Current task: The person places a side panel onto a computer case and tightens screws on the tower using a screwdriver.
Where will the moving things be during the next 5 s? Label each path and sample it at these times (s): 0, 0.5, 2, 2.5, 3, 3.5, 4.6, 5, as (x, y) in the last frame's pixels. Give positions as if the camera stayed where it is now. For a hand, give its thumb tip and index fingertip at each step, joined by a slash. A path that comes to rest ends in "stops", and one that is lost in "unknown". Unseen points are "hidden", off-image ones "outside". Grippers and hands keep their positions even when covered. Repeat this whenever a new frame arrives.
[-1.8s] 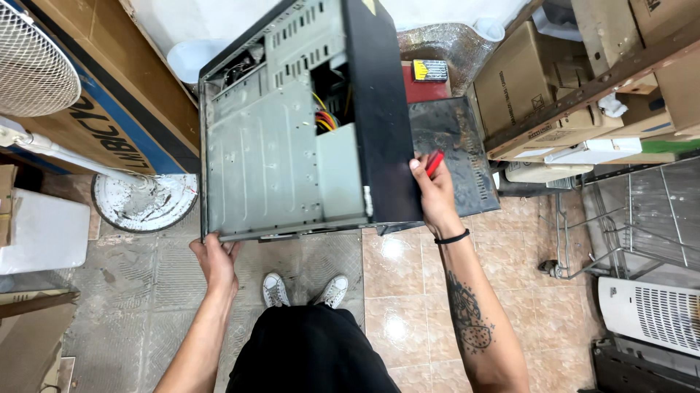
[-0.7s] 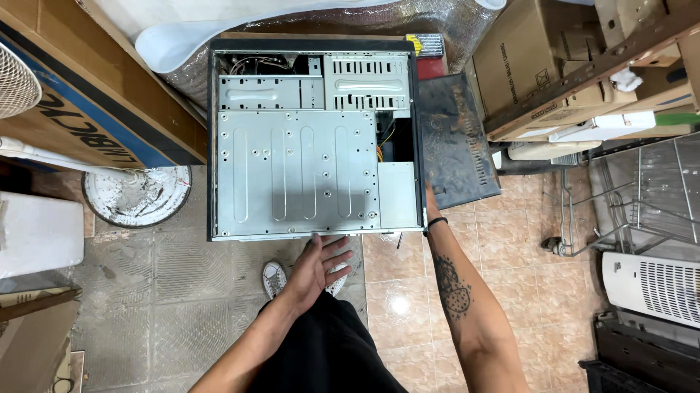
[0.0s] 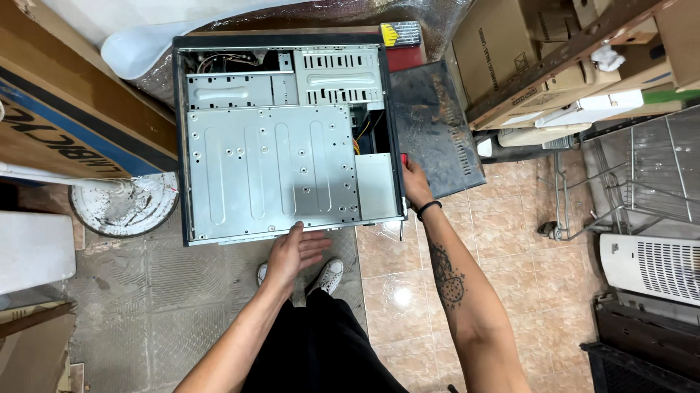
black computer tower case: (290, 140) (285, 140) (275, 145) (286, 142) stops
black vented side panel: (432, 129) (432, 129) (457, 309) (476, 360) outside (422, 388) (276, 195) (272, 198)
red-handled screwdriver: (405, 186) (425, 243) (444, 373) (456, 383) outside (494, 373) (418, 228) (414, 229)
left hand: (300, 220)/(324, 234) (327, 241)/(325, 224) (327, 212)/(325, 204) outside/(453, 335) (390, 362)/(389, 343) (320, 387)/(321, 368) (204, 241)/(193, 219) (202, 244)/(187, 220)
right hand: (395, 155)/(397, 161) (428, 208)/(428, 214) (448, 353)/(455, 348) (450, 372)/(466, 359) outside (479, 355)/(484, 334) (402, 211)/(410, 198) (399, 215)/(405, 199)

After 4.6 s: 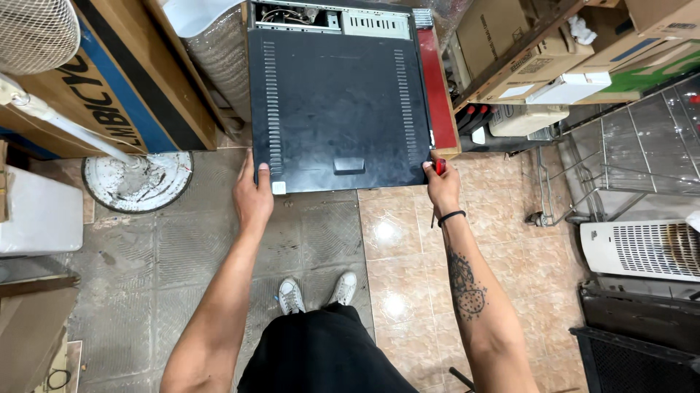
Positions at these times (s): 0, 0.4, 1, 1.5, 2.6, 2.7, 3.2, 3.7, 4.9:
black vented side panel: (339, 111) (339, 108) (339, 99) (338, 88) (339, 75) (339, 75) (340, 73) (341, 66) (345, 54)
red-handled screwdriver: (439, 177) (437, 173) (437, 168) (435, 154) (438, 141) (438, 139) (438, 141) (435, 165) (440, 157)
left hand: (262, 165)/(250, 148) (261, 167)/(246, 149) (275, 160)/(247, 139) (275, 145)/(248, 125) (254, 121)/(246, 126) (254, 120)/(248, 125) (256, 112)/(242, 109) (301, 18)/outside (269, 76)/(239, 48)
right hand: (425, 161)/(431, 151) (424, 159)/(429, 147) (424, 158)/(430, 149) (422, 146)/(427, 134) (419, 131)/(426, 134) (417, 130)/(425, 133) (416, 122)/(421, 117) (390, 174)/(417, 146) (416, 158)/(435, 131)

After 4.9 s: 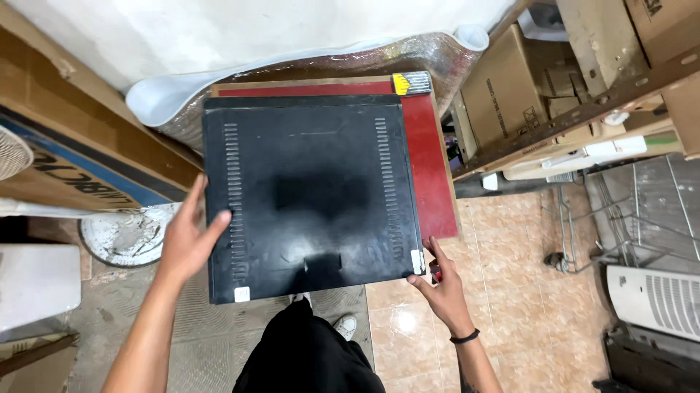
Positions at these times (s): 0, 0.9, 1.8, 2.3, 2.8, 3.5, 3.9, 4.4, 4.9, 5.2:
red-handled screwdriver: (436, 273) (425, 260) (425, 267) (424, 266) (423, 270) (487, 243) (513, 191) (513, 168) (505, 182) (478, 249)
left hand: (229, 213)/(197, 174) (239, 279)/(209, 253) (249, 280)/(200, 242) (254, 280)/(198, 245) (242, 278)/(185, 247) (496, 110)/(498, 106) (607, 72)/(618, 69) (609, 56)/(608, 60) (456, 114)/(460, 106) (447, 189)/(444, 178)
right hand: (409, 276)/(432, 236) (404, 259)/(422, 227) (405, 260)/(413, 233) (393, 266)/(403, 232) (391, 270)/(404, 235) (478, 235)/(474, 216) (506, 186)/(503, 180) (511, 163)/(503, 157) (529, 216)/(528, 214) (507, 287)/(495, 260)

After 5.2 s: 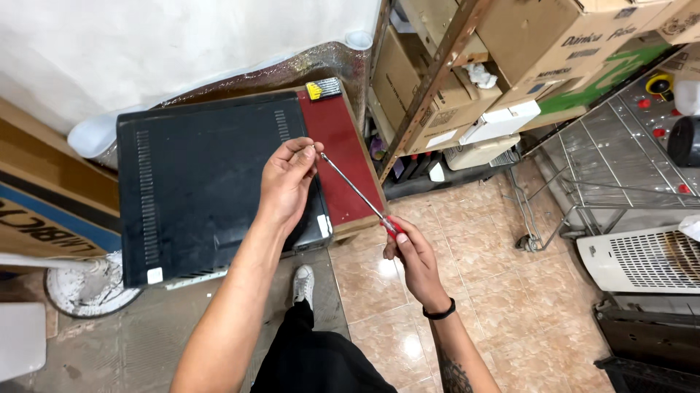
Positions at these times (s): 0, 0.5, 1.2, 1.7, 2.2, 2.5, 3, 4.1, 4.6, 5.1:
red-handled screwdriver: (372, 207) (373, 263) (322, 307) (311, 321) (309, 332) (342, 316) (406, 256) (409, 199) (407, 191) (381, 226)
left hand: (312, 149)/(311, 141) (315, 219)/(312, 207) (267, 244)/(269, 233) (255, 260)/(258, 248) (279, 274)/(286, 262) (318, 263)/(323, 255) (376, 119)/(379, 114) (430, 48)/(438, 46) (402, 47)/(414, 40) (352, 164)/(360, 160)
right hand: (403, 236)/(390, 215) (406, 291)/(392, 268) (354, 344)/(344, 317) (337, 358)/(330, 330) (325, 360)/(308, 353) (356, 344)/(341, 340) (416, 282)/(398, 279) (413, 215)/(400, 217) (414, 213)/(401, 212) (399, 257)/(383, 253)

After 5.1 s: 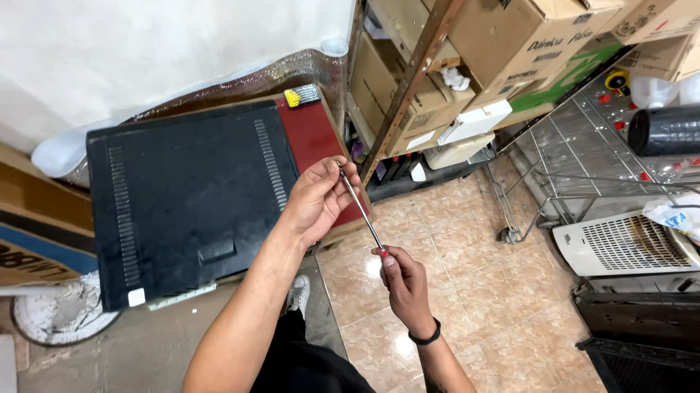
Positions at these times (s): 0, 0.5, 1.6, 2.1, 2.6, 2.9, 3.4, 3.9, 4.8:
red-handled screwdriver: (370, 227) (357, 285) (284, 323) (312, 336) (313, 338) (315, 322) (307, 303) (305, 294) (304, 292)
small metal screw: (338, 165) (320, 226) (262, 264) (297, 278) (300, 286) (299, 270) (291, 253) (291, 247) (292, 246)
left hand: (337, 166)/(345, 162) (319, 229)/(327, 223) (260, 267)/(272, 261) (250, 286)/(247, 271) (288, 260)/(285, 219) (286, 257)/(286, 220) (288, 247)/(285, 214) stops
right hand: (389, 256)/(373, 253) (376, 319)/(361, 312) (294, 354)/(280, 353) (321, 368)/(307, 368) (322, 370)/(310, 370) (323, 349)/(312, 349) (315, 326)/(303, 329) (315, 320)/(302, 323) (312, 319)/(300, 320)

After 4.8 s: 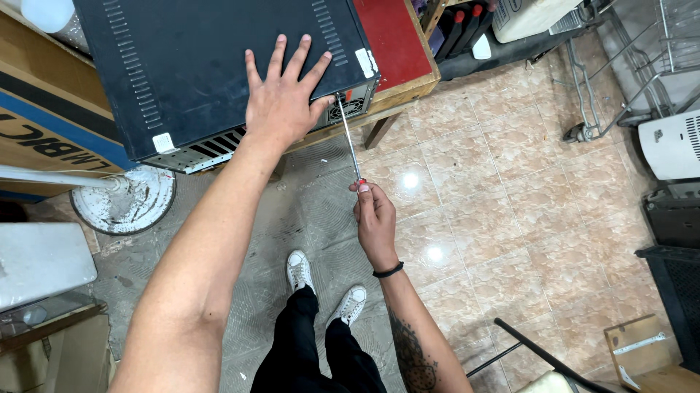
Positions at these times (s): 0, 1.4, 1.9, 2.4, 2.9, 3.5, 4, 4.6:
red-handled screwdriver: (353, 156) (365, 163) (367, 157) (363, 156) (372, 159) (371, 156) (366, 152) (372, 155)
left hand: (333, 98)/(328, 53) (352, 121)/(361, 120) (350, 115)/(356, 115) (349, 112)/(355, 112) (352, 108)/(357, 109) (353, 106)/(358, 106) (350, 106)/(357, 105) (355, 109)/(359, 110)
right hand: (365, 186)/(349, 190) (389, 182)/(364, 183) (388, 177)/(368, 178) (365, 184)/(374, 173) (388, 169)/(367, 174) (390, 168)/(379, 175) (374, 177)/(370, 174) (376, 179)/(386, 171)

